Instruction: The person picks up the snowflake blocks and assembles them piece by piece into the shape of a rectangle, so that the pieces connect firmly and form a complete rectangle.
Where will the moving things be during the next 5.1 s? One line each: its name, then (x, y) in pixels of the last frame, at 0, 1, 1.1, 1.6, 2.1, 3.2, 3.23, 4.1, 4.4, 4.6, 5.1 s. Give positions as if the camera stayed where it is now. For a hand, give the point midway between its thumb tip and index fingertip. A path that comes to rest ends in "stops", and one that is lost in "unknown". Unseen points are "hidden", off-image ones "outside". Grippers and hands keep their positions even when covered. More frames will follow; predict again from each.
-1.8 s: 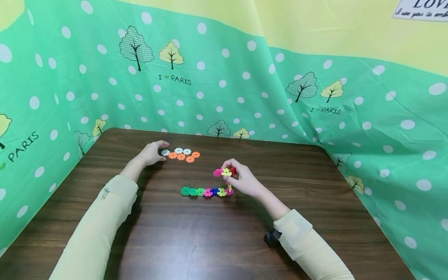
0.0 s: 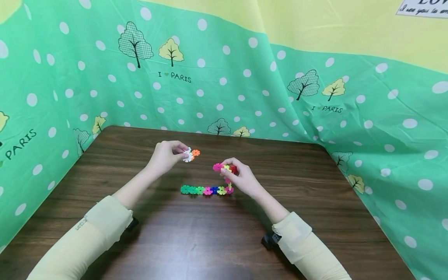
white snowflake block: (188, 156) (207, 168) (208, 168) (208, 171) (207, 171) (210, 172) (210, 171) (208, 170) (211, 170) stops
left hand: (194, 154) (214, 165) (214, 165) (214, 168) (214, 168) (215, 167) (215, 167) (204, 156) (193, 149) (187, 150) (180, 156)

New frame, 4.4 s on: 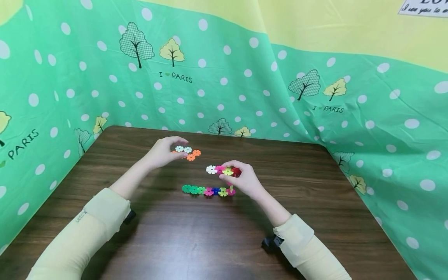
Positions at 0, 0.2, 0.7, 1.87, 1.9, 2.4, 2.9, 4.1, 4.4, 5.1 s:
orange snowflake block: (173, 154) (173, 154) (173, 154) (178, 156) (179, 156) (190, 159) (199, 165) (206, 168) stops
left hand: (193, 149) (188, 150) (181, 156) (187, 156) (187, 156) (195, 158) (205, 165) (213, 169) (212, 167) (198, 149)

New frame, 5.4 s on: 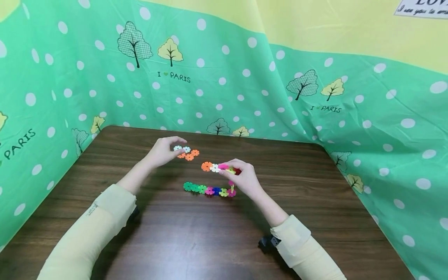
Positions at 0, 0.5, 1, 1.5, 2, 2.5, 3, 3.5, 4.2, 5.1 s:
orange snowflake block: (181, 156) (181, 156) (176, 162) (175, 164) (181, 159) (191, 161) (197, 166) (197, 168) stops
left hand: (192, 147) (187, 156) (183, 162) (181, 162) (187, 156) (197, 158) (201, 164) (203, 166) (205, 167) (206, 168)

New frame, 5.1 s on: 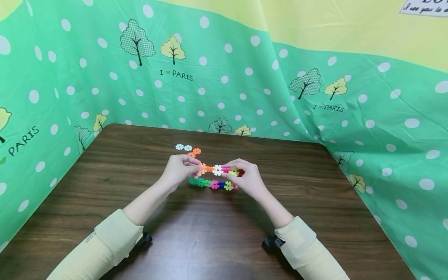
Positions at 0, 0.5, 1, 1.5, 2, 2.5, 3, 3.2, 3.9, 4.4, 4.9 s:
orange snowflake block: (192, 154) (192, 154) (192, 154) (192, 154) (192, 154) (188, 160) (184, 163) (185, 161) (191, 158) (198, 161) (199, 162)
left hand: (208, 166) (210, 165) (205, 160) (189, 148) (193, 158) (196, 160) (191, 163) (191, 160) (196, 158) (202, 161) (205, 162)
right hand: (228, 172) (222, 168) (221, 168) (222, 168) (222, 169) (223, 169) (223, 167) (222, 166) (218, 169) (217, 165) (217, 165)

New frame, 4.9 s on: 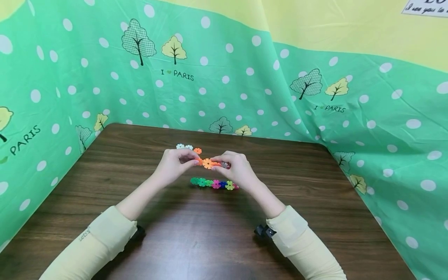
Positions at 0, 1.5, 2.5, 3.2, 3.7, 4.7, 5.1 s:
multicolored snowflake block assembly: (224, 184) (224, 186) (229, 192) (230, 202) (222, 205) (219, 206) (218, 206)
white snowflake block: (225, 165) hidden hidden (234, 175) (231, 181) stops
orange snowflake block: (208, 163) (207, 165) (225, 161) (230, 169) (228, 175) stops
orange snowflake block: (200, 162) (201, 161) (214, 153) (224, 157) (225, 161) stops
white snowflake block: (181, 146) (181, 146) (181, 146) (181, 146) (181, 146) (176, 159) (184, 156)
left hand: (205, 162) (206, 162) (191, 145) (186, 149) (188, 150) (185, 159) (193, 154)
right hand: (217, 165) (217, 166) (227, 160) (236, 164) stops

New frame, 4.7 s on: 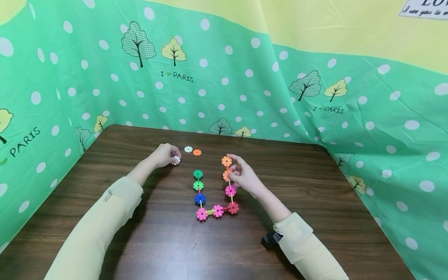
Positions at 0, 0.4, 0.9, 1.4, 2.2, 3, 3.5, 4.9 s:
multicolored snowflake block assembly: (218, 207) (218, 207) (217, 206) (215, 206) (214, 206) (215, 206) (209, 207) (211, 210)
white snowflake block: (176, 160) (184, 157) (199, 157) (210, 157) (216, 158) (215, 159) (215, 161) (217, 164)
left hand: (185, 160) (193, 155) (206, 154) (216, 156) (222, 157) (222, 159) (222, 161) (206, 148)

